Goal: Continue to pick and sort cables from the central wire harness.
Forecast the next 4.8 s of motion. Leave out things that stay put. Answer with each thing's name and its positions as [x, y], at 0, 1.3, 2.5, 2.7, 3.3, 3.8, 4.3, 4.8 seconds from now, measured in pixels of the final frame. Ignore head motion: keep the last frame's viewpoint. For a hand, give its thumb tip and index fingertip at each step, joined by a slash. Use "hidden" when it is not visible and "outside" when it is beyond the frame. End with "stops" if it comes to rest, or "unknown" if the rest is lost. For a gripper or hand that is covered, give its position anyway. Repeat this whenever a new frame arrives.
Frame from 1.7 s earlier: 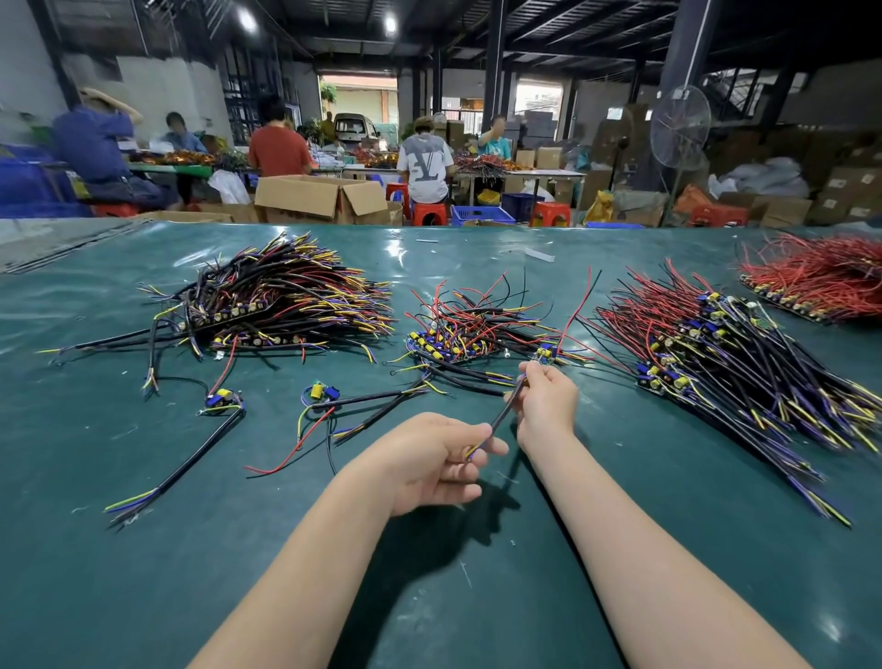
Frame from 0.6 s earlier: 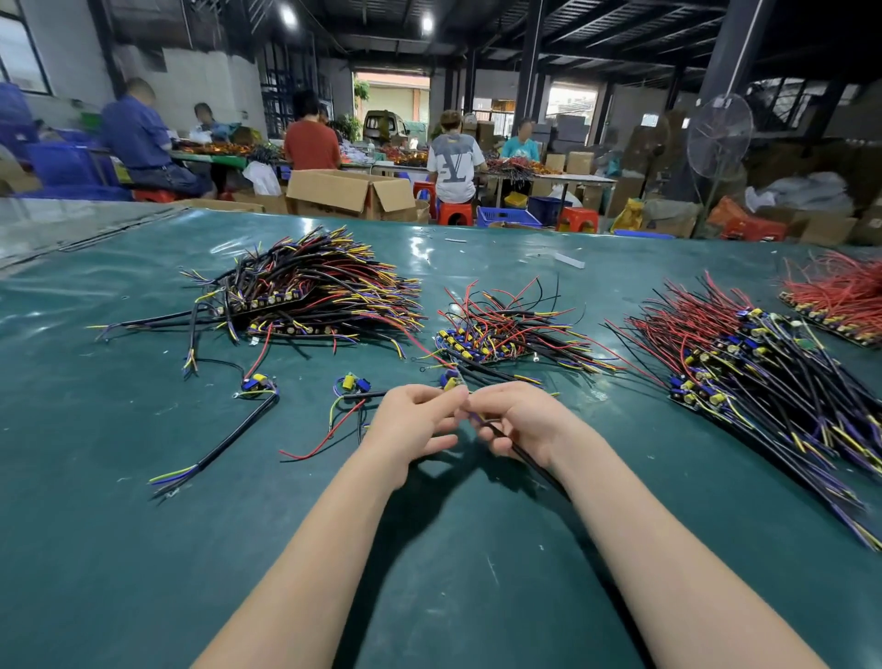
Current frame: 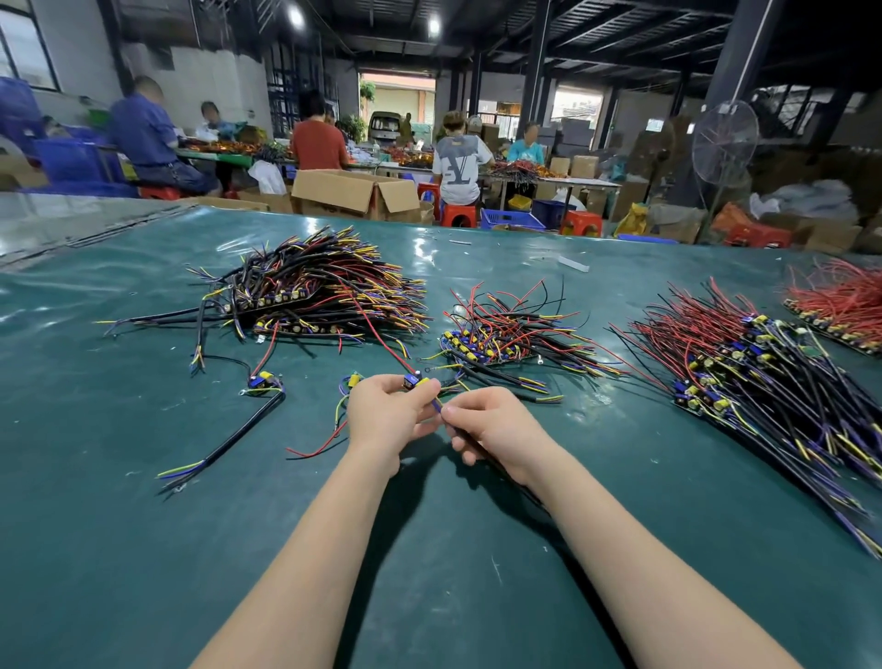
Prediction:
black-sleeved cable with blue-yellow module and red lead: [415, 382] [346, 356] [279, 359] [274, 363] [456, 401] [458, 396] [473, 408] [477, 422]
left hand: [437, 383]/[424, 384] [370, 352]/[355, 357] [304, 348]/[277, 357] [299, 349]/[279, 359] [461, 416]/[460, 410] [459, 412]/[462, 410] [473, 426]/[477, 419] [479, 439]/[484, 432]
right hand: [441, 414]/[444, 426] [419, 421]/[416, 436] [422, 427]/[457, 452] [400, 453]/[444, 471] [466, 380]/[467, 396] [467, 391]/[468, 390] [501, 384]/[505, 377] [557, 366]/[560, 367]

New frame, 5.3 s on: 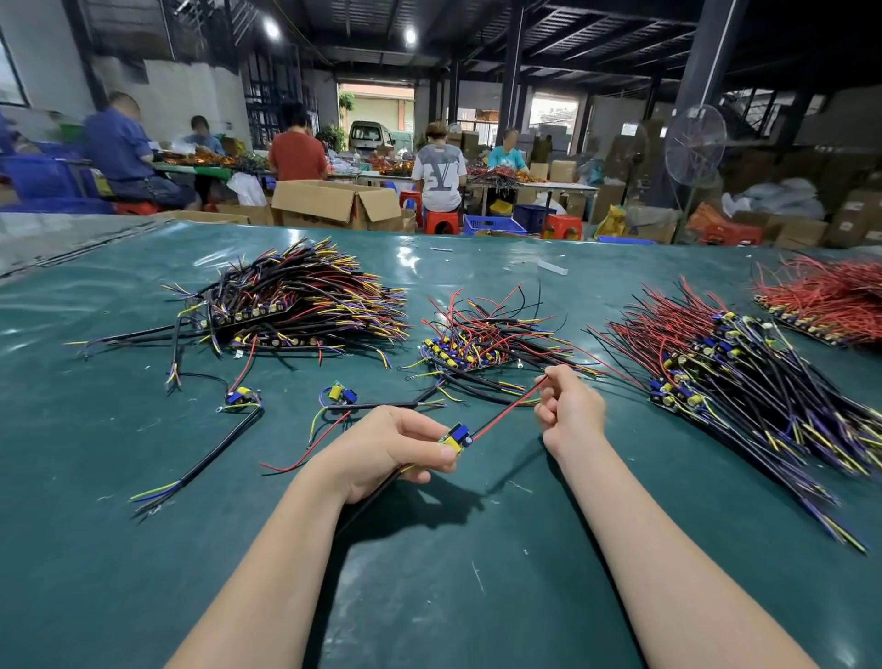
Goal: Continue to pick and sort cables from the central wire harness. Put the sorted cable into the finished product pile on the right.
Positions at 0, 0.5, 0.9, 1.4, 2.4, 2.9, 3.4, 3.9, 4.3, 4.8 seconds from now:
black-sleeved cable with blue-yellow module and red lead: [456, 437] [429, 398] [433, 401] [460, 428] [517, 350] [729, 331] hidden hidden hidden hidden
black-sleeved cable with blue-yellow module and loose yellow lead: [342, 395] [342, 395] [342, 395] [342, 395] [342, 395] [342, 395] [342, 395] [359, 384] [446, 410] [459, 430]
left hand: [454, 459]/[461, 449] [431, 416]/[432, 410] [434, 417]/[439, 412] [460, 448]/[466, 449] [507, 423]/[486, 355] [489, 411]/[482, 374] [364, 413]/[344, 366] [386, 382]/[372, 352] [440, 405]/[443, 376] [451, 416]/[457, 407]
right hand: [541, 375]/[544, 380] [522, 358]/[501, 375] [437, 400]/[446, 401] [520, 381]/[526, 383] [514, 353]/[515, 344] [710, 359]/[692, 356] [469, 404]/[452, 388] [429, 405]/[428, 395] [441, 398]/[440, 376] [437, 401]/[436, 397]

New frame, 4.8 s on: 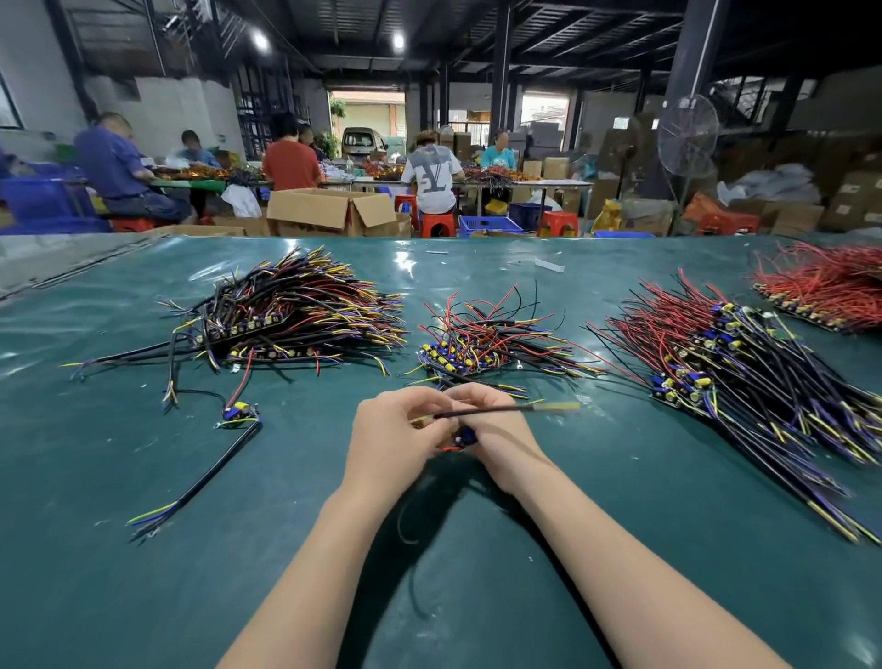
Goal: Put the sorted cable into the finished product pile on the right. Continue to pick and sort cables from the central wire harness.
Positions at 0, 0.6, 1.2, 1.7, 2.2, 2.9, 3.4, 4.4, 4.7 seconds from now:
black-sleeved cable with blue-yellow module and loose yellow lead: [460, 435] [437, 400] [494, 386] [440, 411] [439, 408] [438, 436] [428, 445] [418, 442] [419, 442]
left hand: [452, 421]/[457, 412] [416, 406]/[408, 413] [415, 454]/[478, 433] [445, 406]/[436, 414] [447, 416]/[448, 418] [452, 409]/[452, 424] [438, 429]/[427, 428] [436, 423]/[442, 433] [439, 414]/[450, 428]
right hand: [437, 406]/[435, 403] [424, 404]/[427, 389] [496, 372]/[496, 373] [436, 405]/[438, 404] [448, 401]/[446, 398] [445, 409]/[456, 404] [451, 402]/[456, 415] [454, 400]/[445, 397] [458, 401]/[455, 392]

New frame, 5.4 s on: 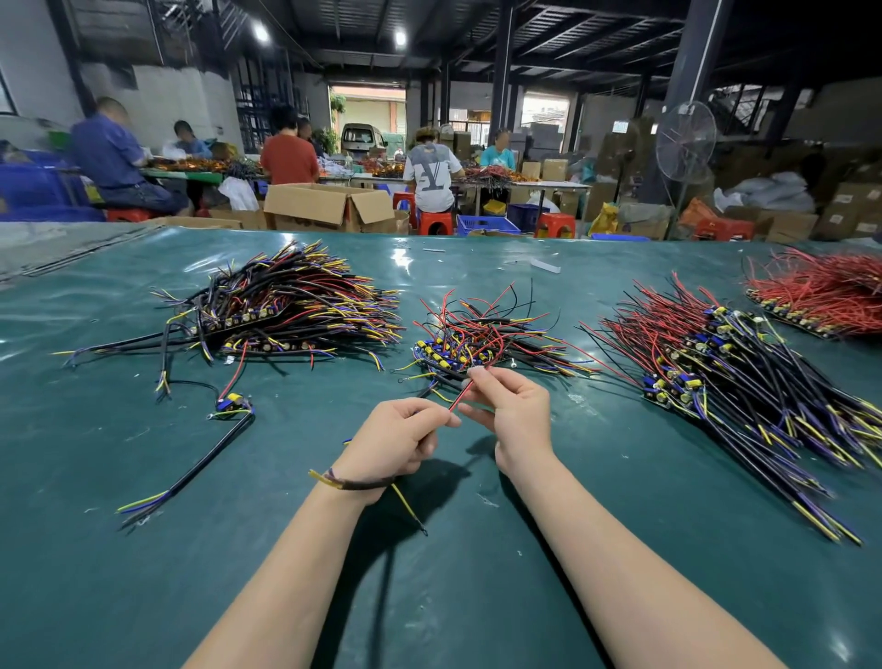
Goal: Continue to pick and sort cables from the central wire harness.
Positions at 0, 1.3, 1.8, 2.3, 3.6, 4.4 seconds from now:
left hand: [444, 414]/[457, 428] [446, 426]/[455, 442] [434, 423]/[445, 437] [431, 415]/[443, 430] [431, 404]/[446, 418] [423, 421]/[435, 434]
right hand: [468, 369]/[468, 375] [497, 369]/[513, 362] [503, 369]/[508, 348] [502, 367]/[512, 361] [432, 388]/[430, 388] [432, 401]/[427, 413]

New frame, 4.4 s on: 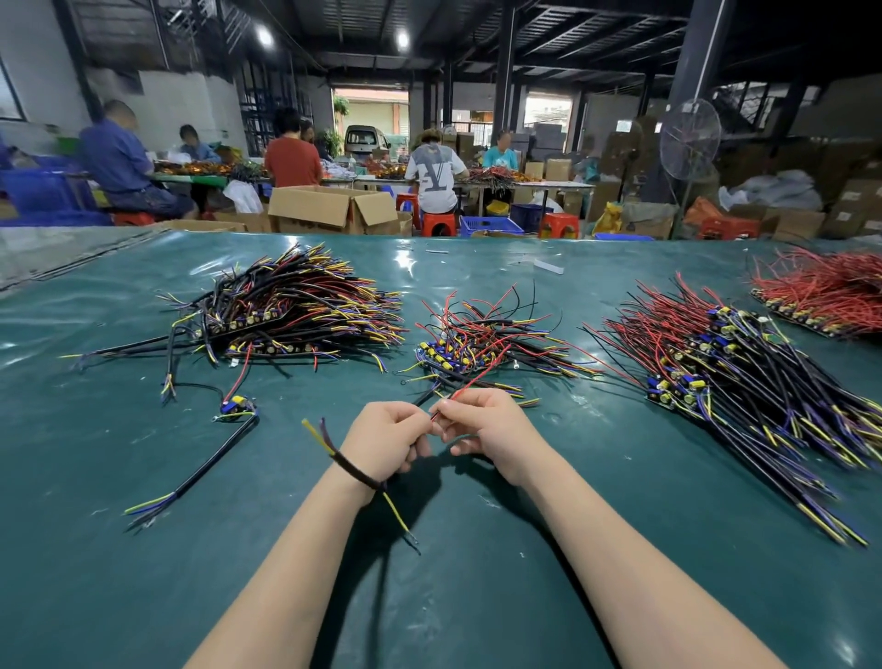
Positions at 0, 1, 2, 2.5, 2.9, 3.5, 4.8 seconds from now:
black-sleeved cable with blue-yellow module and loose yellow lead: [411, 444] [421, 453] [412, 464] [411, 466] [413, 465] [411, 464] [405, 441]
left hand: [426, 424]/[437, 436] [429, 435]/[450, 435] [442, 433]/[459, 439] [444, 435]/[461, 439] [448, 435]/[466, 439] [444, 435]/[462, 440] [430, 414]/[438, 414]
right hand: [435, 403]/[429, 416] [457, 390]/[452, 386] [492, 367]/[495, 361] [498, 361]/[508, 358] [497, 363]/[511, 358] [506, 354]/[504, 356] [422, 398]/[413, 402]

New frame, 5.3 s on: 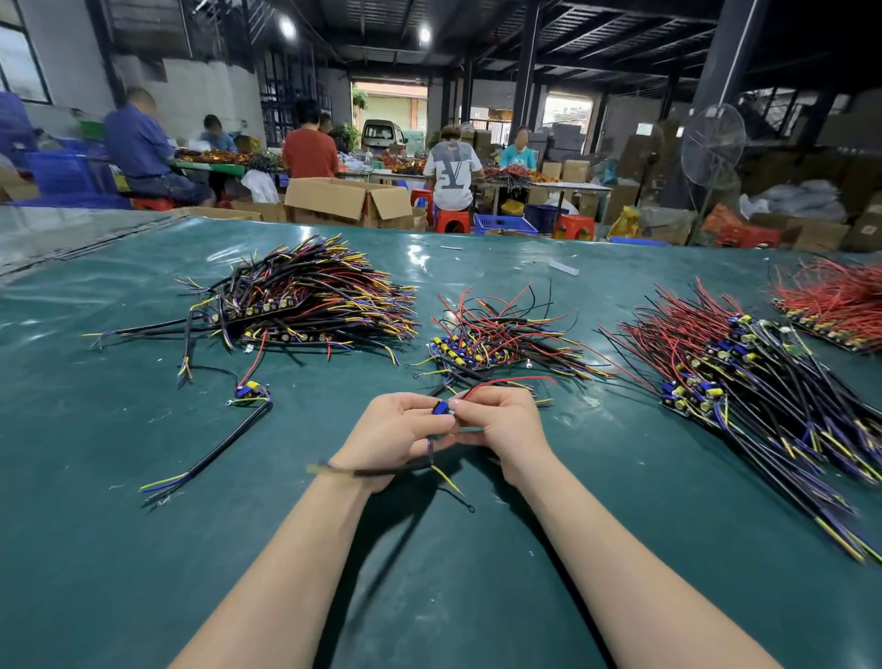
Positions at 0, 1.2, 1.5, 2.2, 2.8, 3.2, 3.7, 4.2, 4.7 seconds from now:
black-sleeved cable with blue-yellow module and loose yellow lead: [441, 410] [466, 448] [456, 451] [446, 430] [437, 419] [450, 455] [421, 397] [381, 363] [382, 365]
left hand: [453, 424]/[460, 414] [459, 473]/[465, 444] [451, 473]/[456, 448] [447, 452]/[447, 426] [441, 441]/[441, 418] [450, 484]/[451, 451] [430, 402]/[426, 390] [397, 358]/[372, 362] [396, 365]/[378, 360]
right hand: [446, 402]/[443, 408] [544, 369]/[549, 374] [541, 368]/[543, 359] [559, 356]/[542, 364] [457, 389]/[464, 392] [516, 372]/[524, 379] [557, 355]/[539, 366] [423, 411]/[436, 427] [421, 412]/[416, 426]

